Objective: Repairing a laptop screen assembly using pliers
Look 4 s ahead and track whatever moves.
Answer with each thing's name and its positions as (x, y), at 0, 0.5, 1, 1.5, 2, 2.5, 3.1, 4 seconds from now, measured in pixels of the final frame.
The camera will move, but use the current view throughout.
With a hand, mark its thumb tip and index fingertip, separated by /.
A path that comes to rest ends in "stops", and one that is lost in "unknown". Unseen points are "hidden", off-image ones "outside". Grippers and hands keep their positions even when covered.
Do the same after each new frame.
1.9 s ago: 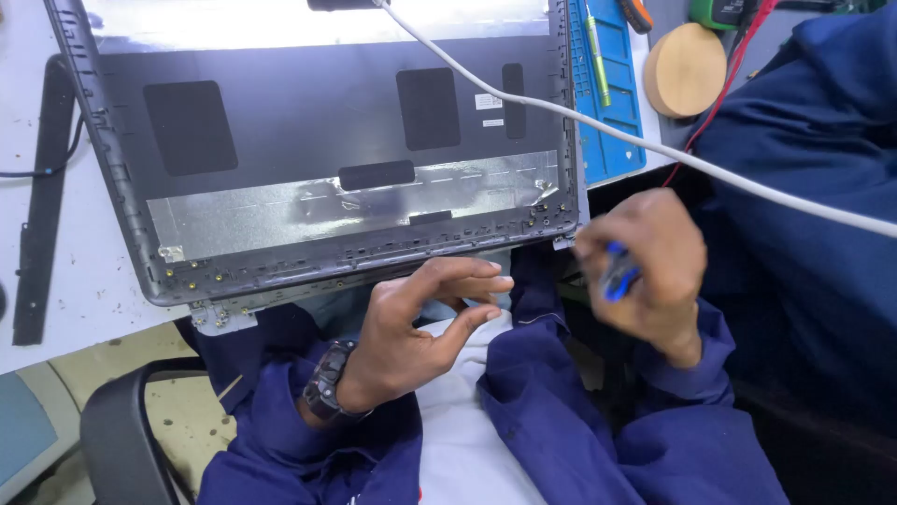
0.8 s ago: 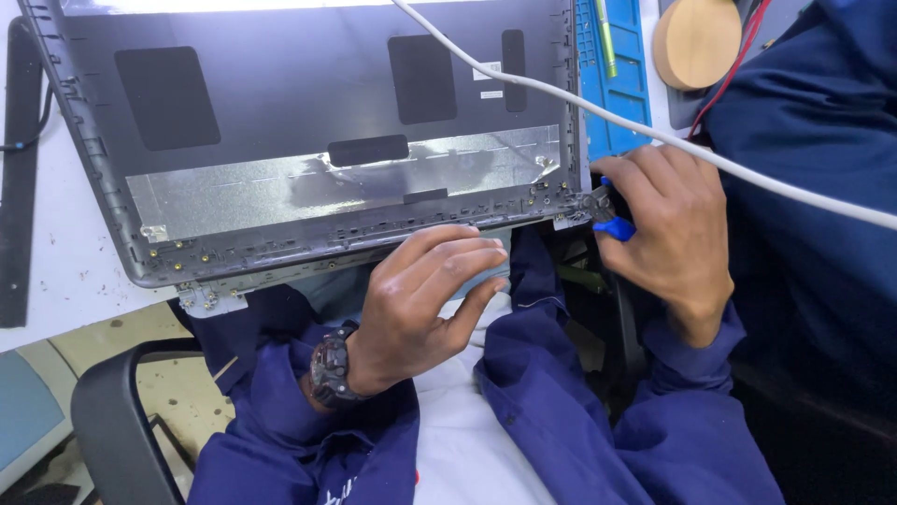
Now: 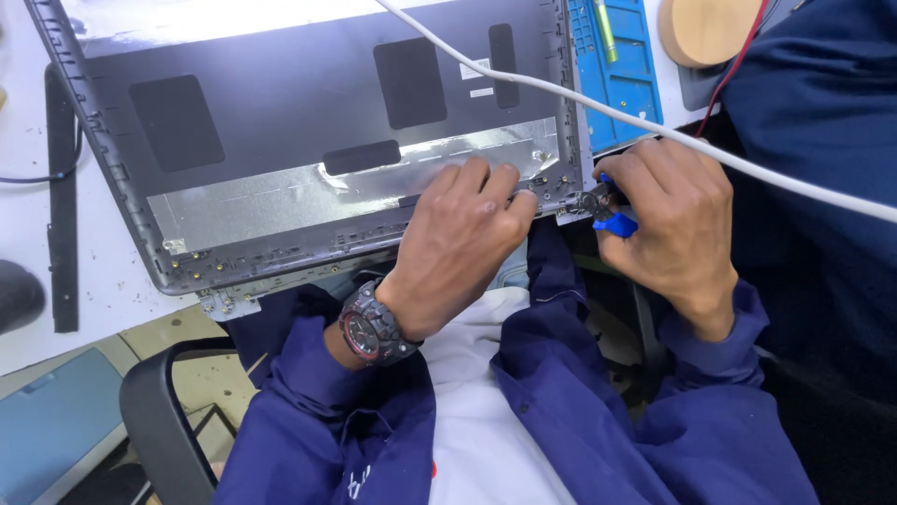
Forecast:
blue-handled cutting pliers: (611, 209) (622, 204) (615, 203) (589, 189) (590, 196) (589, 196) (589, 204) (624, 184)
left hand: (505, 201)/(503, 224) (566, 252)/(554, 279) (505, 236)/(516, 229) (476, 229)/(490, 216) (474, 226)/(486, 216) (471, 217)/(474, 221) (471, 217)/(475, 221) (473, 207)/(479, 211)
right hand: (614, 211)/(607, 179) (618, 214)/(612, 170) (606, 230)/(601, 170) (610, 210)/(586, 172) (579, 232)/(572, 158) (585, 208)/(572, 160) (600, 220)/(573, 167) (648, 192)/(613, 145)

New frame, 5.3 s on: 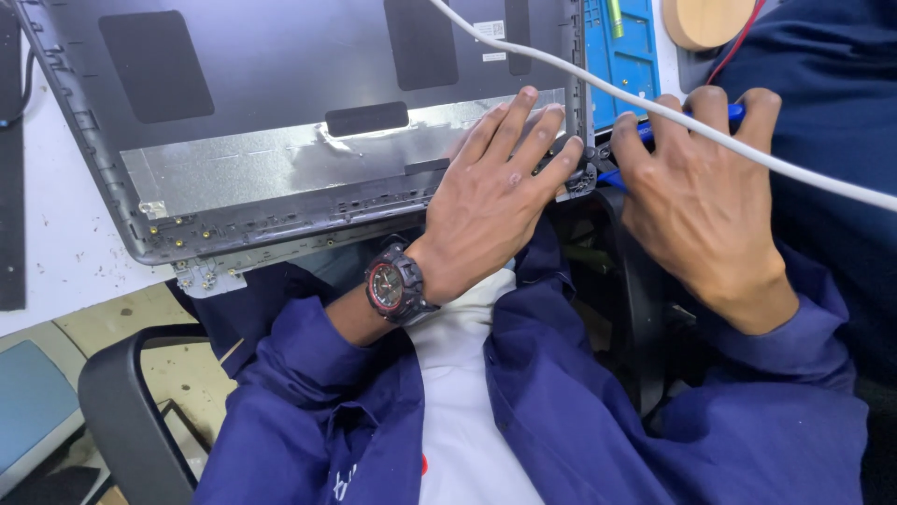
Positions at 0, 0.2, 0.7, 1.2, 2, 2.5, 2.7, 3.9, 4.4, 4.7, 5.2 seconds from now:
blue-handled cutting pliers: (625, 154) (625, 157) (627, 154) (627, 151) (631, 147) (628, 134) (629, 136) (624, 125) (644, 151) (639, 176) (631, 182)
gray laptop screen back cover: (299, 36) (299, 38) (297, 34) (296, 35) (297, 37) (300, 41) (299, 46) (308, 82) stops
left hand: (559, 172)/(574, 144) (551, 177)/(573, 146) (562, 187)/(568, 138) (560, 183)/(568, 147) (565, 180)/(576, 117) (560, 180)/(575, 119) (563, 179)/(573, 127) (554, 189)/(565, 129) (552, 187)/(560, 140) stops
right hand: (645, 160)/(635, 134) (642, 158)/(633, 135) (648, 158)/(639, 146) (654, 156)/(643, 144) (639, 156)/(638, 121) (648, 130)/(620, 102) (644, 128)/(628, 110) (630, 90)/(595, 87) (652, 165)/(641, 123) (656, 179)/(642, 155) (646, 191)/(644, 171)

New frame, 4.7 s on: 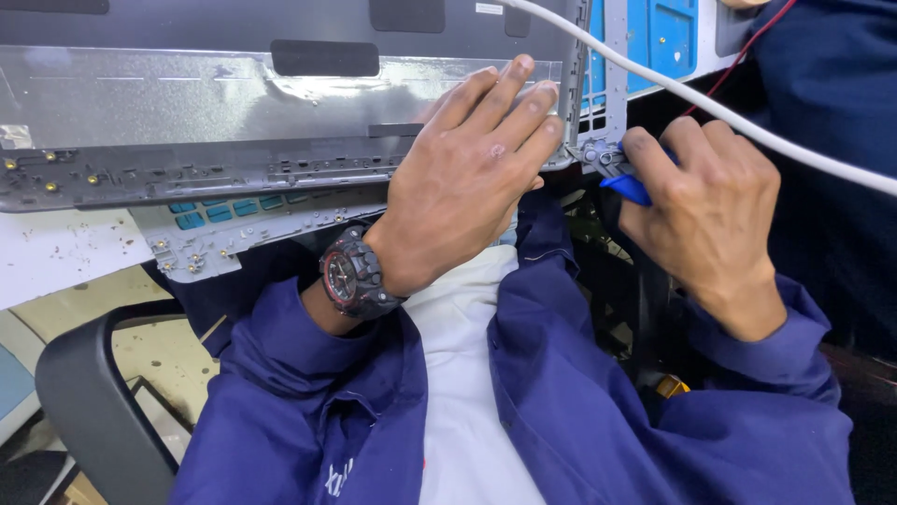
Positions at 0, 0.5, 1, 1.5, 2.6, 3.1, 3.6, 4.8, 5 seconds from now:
blue-handled cutting pliers: (629, 173) (619, 178) (620, 199) (622, 272) (652, 197) (644, 188) (645, 192) (647, 187) (633, 195)
gray laptop screen back cover: (261, 10) (264, 6) (269, 0) outside outside outside outside outside outside
left hand: (537, 174)/(553, 124) (539, 172)/(555, 123) (568, 190)/(585, 112) (574, 238)/(564, 249) (556, 126)/(574, 89) (549, 129)/(565, 100) (566, 150)/(571, 130) (553, 152)/(558, 111) (548, 146)/(561, 111)
right hand: (645, 178)/(636, 149) (633, 189)/(635, 168) (629, 213)/(623, 184) (696, 368)/(587, 243) (634, 226)/(704, 179) (626, 210)/(690, 167) (615, 203)/(661, 164) (622, 198)/(676, 161) (609, 202)/(645, 174)

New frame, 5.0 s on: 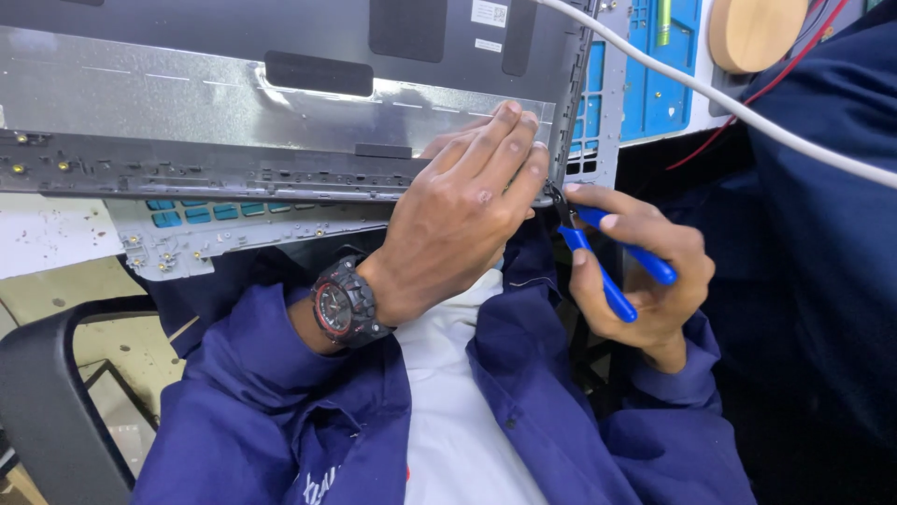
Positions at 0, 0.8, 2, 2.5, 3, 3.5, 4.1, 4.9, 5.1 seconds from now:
blue-handled cutting pliers: (600, 244) (639, 234) (611, 227) (649, 247) (674, 250) (620, 265) (681, 117) (598, 108) (596, 104)
gray laptop screen back cover: (266, 11) outside (259, 12) outside outside outside outside outside outside
left hand: (522, 184)/(539, 151) (532, 206)/(538, 154) (523, 194)/(537, 151) (549, 227)/(555, 164) (587, 247)/(588, 224) (533, 260)/(560, 258) (556, 230)/(541, 209) (529, 194)/(538, 188) (514, 193)/(550, 179)
right hand: (577, 248)/(613, 224) (626, 228)/(670, 217) (591, 211)/(639, 202) (624, 240)/(673, 217) (642, 317)/(677, 202) (655, 378)/(705, 241) (878, 80)/outside outside/(578, 6) outside/(581, 18)

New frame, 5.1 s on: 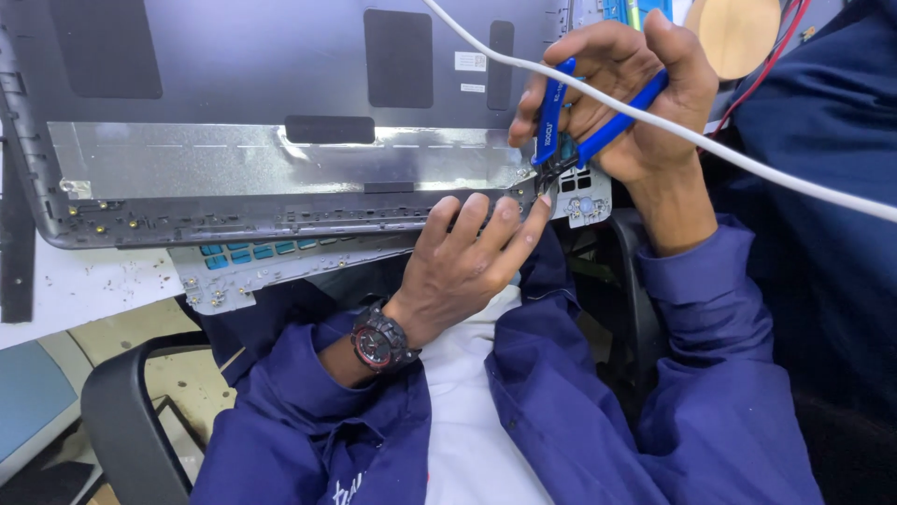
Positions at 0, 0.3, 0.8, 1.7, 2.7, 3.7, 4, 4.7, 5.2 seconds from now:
blue-handled cutting pliers: (575, 130) (577, 126) (578, 127) (575, 135) (586, 138) (605, 128) (599, 126) (572, 138) (577, 134)
right hand: (654, 17)/(551, 61) (647, 16)/(561, 64) (639, 35)/(549, 38) (621, 47)/(546, 66) (687, 16)/(550, 76) (671, 18)/(587, 81) (698, 21)/(560, 81) (652, 30)/(552, 71) (637, 27)/(546, 75)

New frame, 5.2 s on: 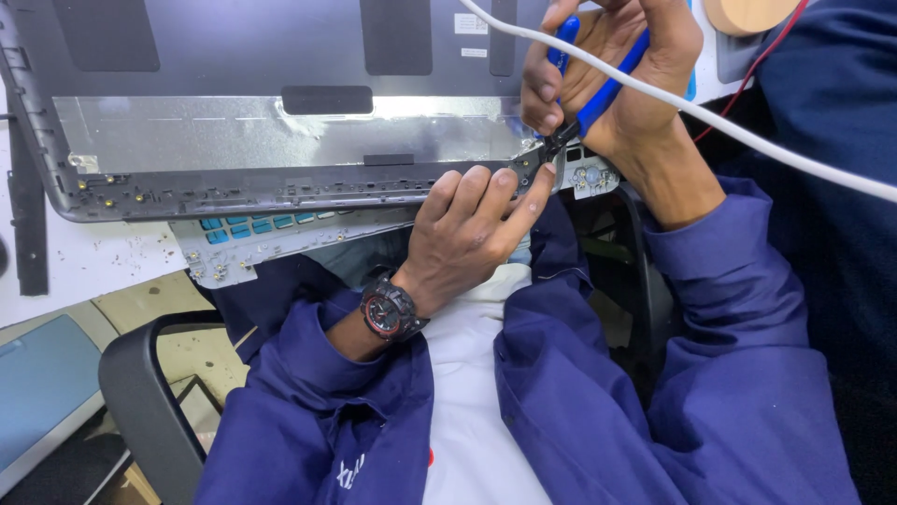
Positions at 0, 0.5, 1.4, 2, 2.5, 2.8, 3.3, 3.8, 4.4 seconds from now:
left hand: (512, 182)/(550, 167) (519, 184)/(552, 167) (514, 181)/(550, 167) (506, 181)/(549, 168) (524, 184)/(548, 178) (535, 183)/(543, 181) (520, 181)/(554, 167) (529, 185)/(544, 178) (534, 181)/(545, 174)
right hand: outside/(543, 31) outside/(544, 44) outside/(549, 43) outside/(539, 36) outside/(548, 30) outside/(542, 29) outside/(561, 36) outside/(550, 19) outside/(534, 28)

